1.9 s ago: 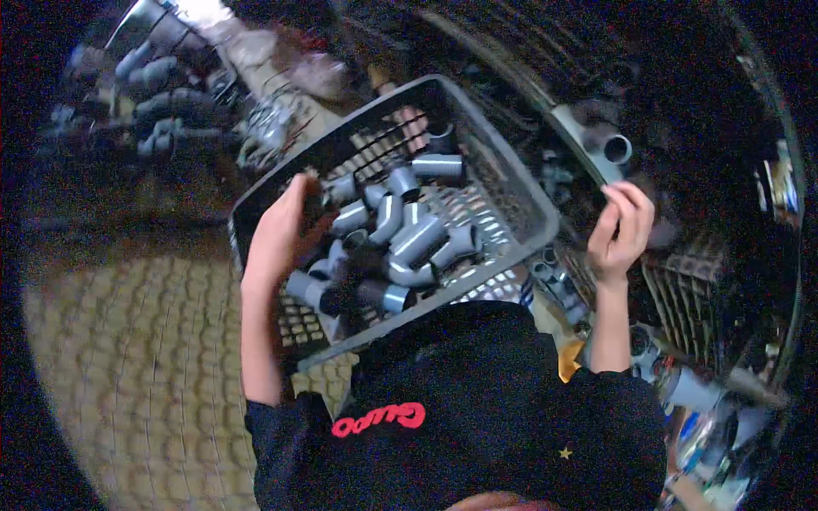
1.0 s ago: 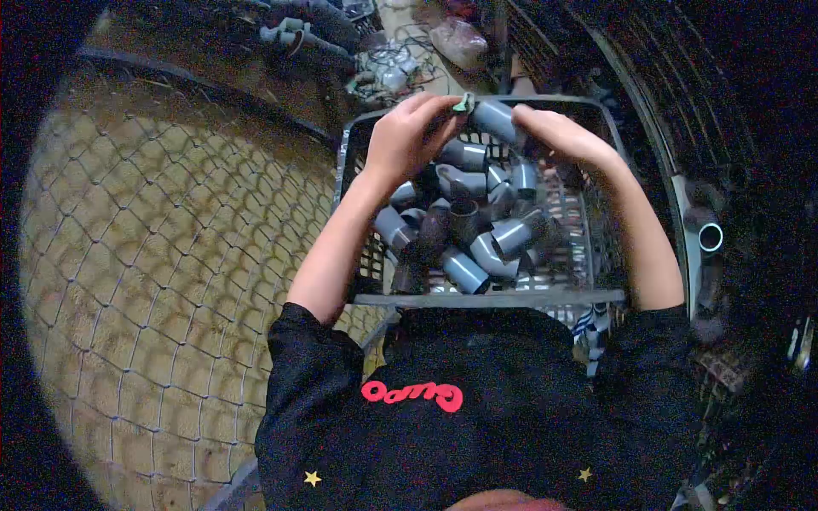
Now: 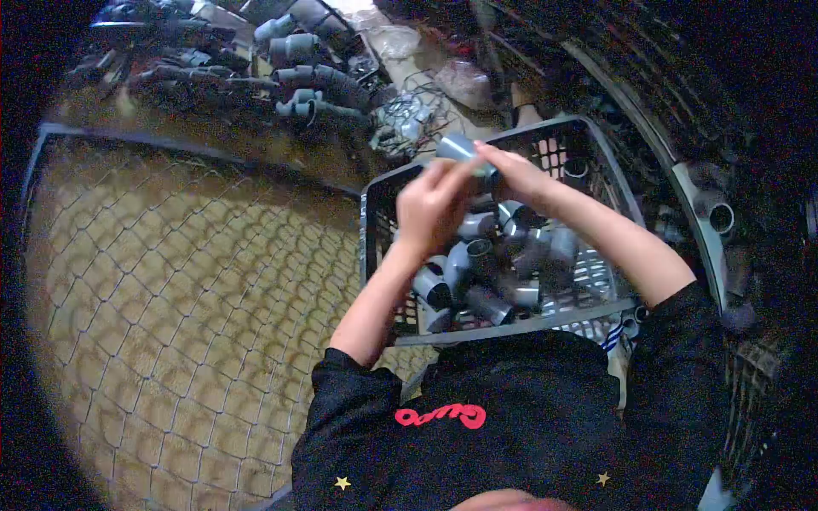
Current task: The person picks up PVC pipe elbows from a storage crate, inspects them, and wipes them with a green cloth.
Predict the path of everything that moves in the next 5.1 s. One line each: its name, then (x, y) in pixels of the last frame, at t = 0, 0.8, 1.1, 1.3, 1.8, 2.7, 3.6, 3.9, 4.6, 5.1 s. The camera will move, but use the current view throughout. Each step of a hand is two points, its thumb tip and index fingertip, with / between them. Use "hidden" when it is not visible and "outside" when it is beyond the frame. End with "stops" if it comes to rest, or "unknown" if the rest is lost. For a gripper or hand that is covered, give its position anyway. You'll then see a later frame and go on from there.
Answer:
green cloth: (479, 167) (486, 173) (474, 157) (502, 185) (485, 175) (487, 191) (454, 202) (438, 202) (469, 192) (445, 187)
gray PVC pipe fitting: (463, 153) (480, 167) (500, 175) (491, 171) (500, 191) (497, 190) (463, 199) (449, 192) (461, 171) (452, 175)
left hand: (467, 183)/(477, 158) (483, 198)/(498, 175) (471, 187)/(483, 159) (489, 207)/(515, 191) (482, 201)/(499, 178) (482, 213)/(501, 196) (452, 225)/(461, 206) (431, 220)/(435, 193) (457, 211)/(473, 192) (437, 201)/(442, 176)
right hand: (476, 140)/(462, 165) (469, 146)/(466, 159) (487, 134)/(472, 168) (481, 140)/(475, 173) (494, 157)/(488, 181) (483, 151)/(482, 189) (448, 168)/(456, 194) (429, 163)/(431, 188) (448, 136)/(440, 164) (437, 146)/(438, 173)

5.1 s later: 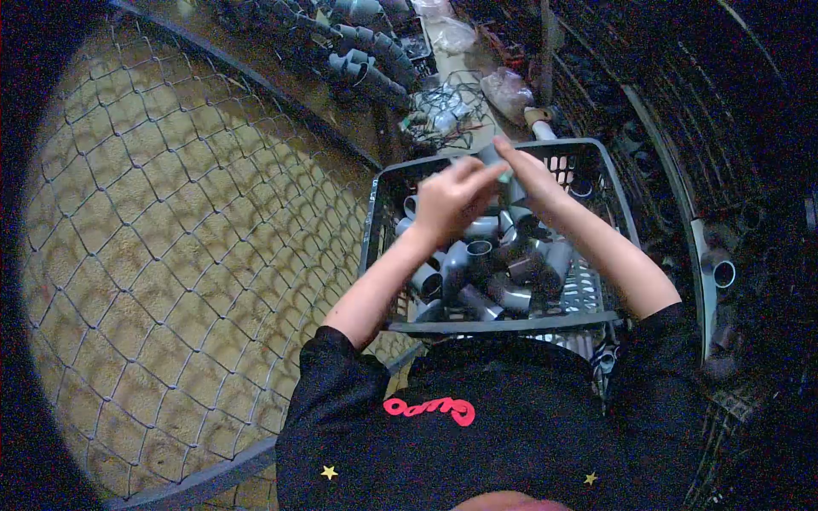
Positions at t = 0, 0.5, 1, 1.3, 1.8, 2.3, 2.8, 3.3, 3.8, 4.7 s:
green cloth: (502, 176) (491, 159) (508, 182) (485, 162) (515, 184) (508, 186) (488, 160) (494, 166) (518, 190) (512, 182)
left hand: (489, 187)/(504, 166) (484, 174)/(493, 151) (495, 193)/(512, 171) (478, 177)/(488, 151) (507, 202)/(525, 184) (493, 193)/(513, 174) (481, 175)/(495, 154) (477, 182)/(502, 161) (502, 210)/(531, 197) (501, 200)/(524, 186)

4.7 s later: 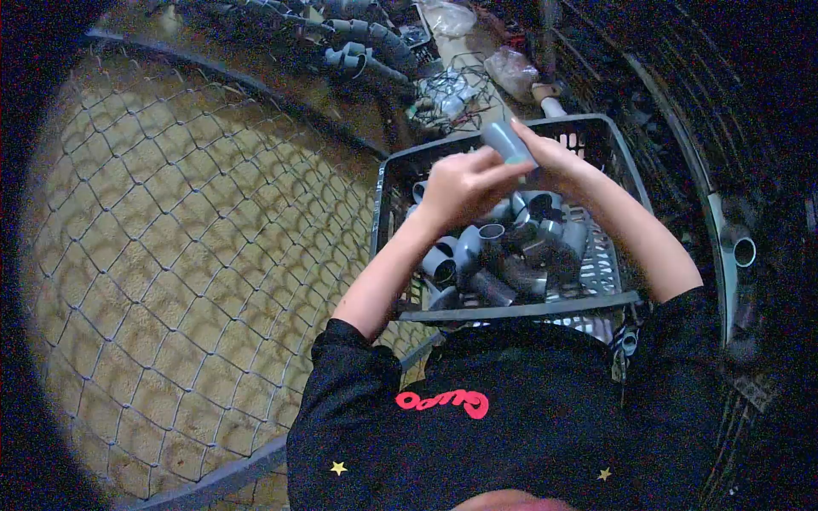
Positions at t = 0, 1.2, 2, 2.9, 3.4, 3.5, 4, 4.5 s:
green cloth: (515, 162) (516, 164) (529, 165) (469, 133) (477, 146) (470, 144) (474, 160) (486, 147)
gray PVC pipe fitting: (507, 144) (512, 148) (518, 149) (504, 152) (501, 161) (494, 160) (504, 141) (521, 132)
left hand: (505, 182)/(527, 166) (500, 174)/(513, 160) (510, 176)/(525, 157) (479, 147)/(480, 141) (496, 163)/(493, 168) (484, 151)/(483, 168) (465, 139)/(478, 141) (504, 171)/(505, 157)
right hand: (513, 117)/(492, 149) (511, 118)/(498, 147) (513, 111)/(498, 147) (494, 177)/(485, 132) (506, 185)/(489, 137) (499, 184)/(485, 141) (501, 145)/(496, 115) (525, 99)/(513, 122)

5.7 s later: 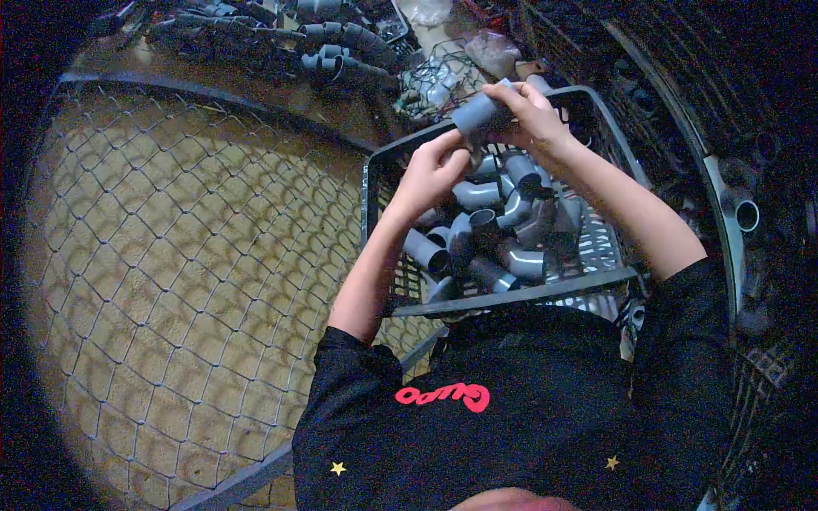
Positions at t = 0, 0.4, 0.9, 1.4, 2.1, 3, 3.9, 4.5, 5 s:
green cloth: (468, 151) (440, 162) (397, 155) (396, 135) (446, 130) (474, 148) (458, 125) (477, 119) (508, 134)
gray PVC pipe fitting: (482, 110) (474, 114) (449, 121) (446, 104) hidden hidden hidden hidden hidden
gray PVC pipe fitting: (578, 138) (578, 138) (578, 138) (578, 138) (578, 138) (578, 138) (555, 112) (509, 134) (495, 122)
left hand: (466, 150)/(477, 140) (425, 146)/(453, 138) (380, 141)/(413, 136) (370, 124)/(387, 141) (424, 118)/(449, 122) (459, 139)/(475, 131) (454, 160)/(463, 115) (475, 152)/(485, 105) (501, 177)/(523, 131)
right hand: (488, 81)/(496, 90) (475, 95)/(474, 90) (459, 144)/(459, 101) (478, 106)/(470, 89) unknown

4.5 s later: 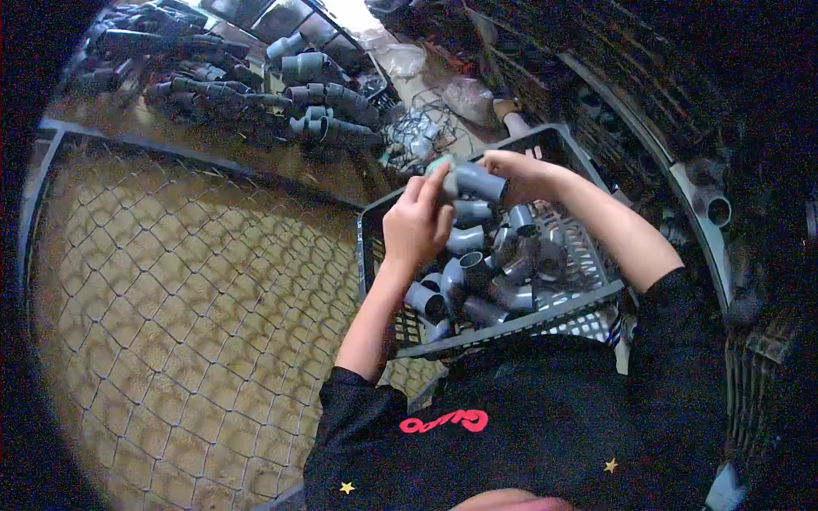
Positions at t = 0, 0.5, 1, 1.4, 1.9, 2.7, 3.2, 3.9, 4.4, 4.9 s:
green cloth: (442, 176) (473, 186) (442, 169) (460, 190) (470, 189) (440, 174) (477, 196) (466, 192) stops
gray PVC pipe fitting: (478, 183) (462, 175) (470, 173) (464, 158) (459, 171) (469, 177) (462, 171) (465, 175) stops
left hand: (446, 207)/(448, 163) (473, 224)/(484, 181) (442, 204)/(450, 162) (454, 221)/(469, 181) (459, 219)/(475, 176) (443, 208)/(443, 162) (463, 229)/(483, 188) (458, 226)/(469, 182) (457, 214)/(470, 174) (460, 227)/(470, 183)
right hand: (482, 168)/(468, 180) (461, 149)/(450, 168) (461, 142)/(443, 166) (465, 135)/(449, 158) (455, 150)/(450, 175) (453, 145)/(448, 179) (454, 145)/(456, 176) (455, 146)/(449, 173) (461, 142)/(454, 170) (458, 138)/(450, 173)

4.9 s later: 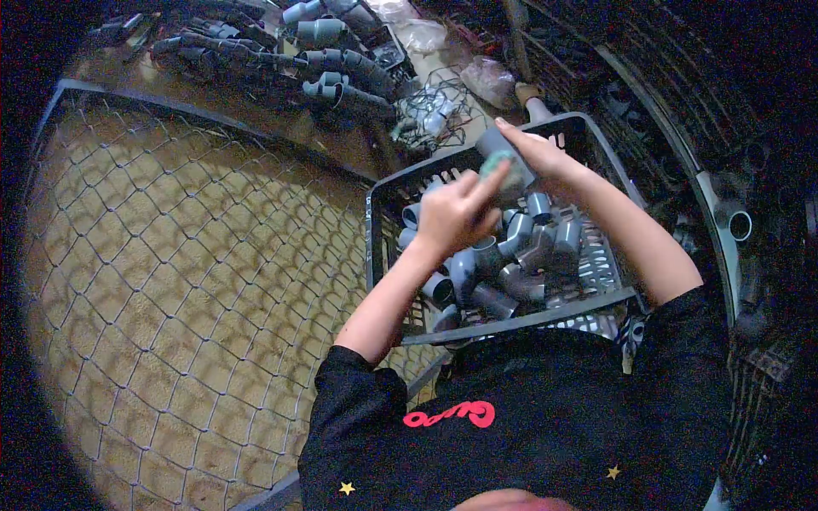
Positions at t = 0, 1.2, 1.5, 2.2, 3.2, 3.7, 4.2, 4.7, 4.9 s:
green cloth: (502, 172) (520, 183) (530, 197) (522, 191) (502, 174) (510, 174) (483, 160) (514, 182) (490, 167)
left hand: (488, 209)/(508, 164) (503, 213)/(528, 174) (507, 225)/(541, 189) (509, 224)/(537, 186) (487, 208)/(505, 161) (489, 203)/(517, 165) (479, 197)/(493, 152) (493, 212)/(522, 172) (480, 204)/(500, 158)
right hand: (498, 115)/(483, 152) (493, 125)/(484, 158) (496, 121)/(486, 156) (490, 120)/(484, 155) (488, 128)/(482, 154) (492, 126)/(485, 158) (492, 121)/(478, 152) (495, 125)/(484, 153) (486, 130)/(477, 158)

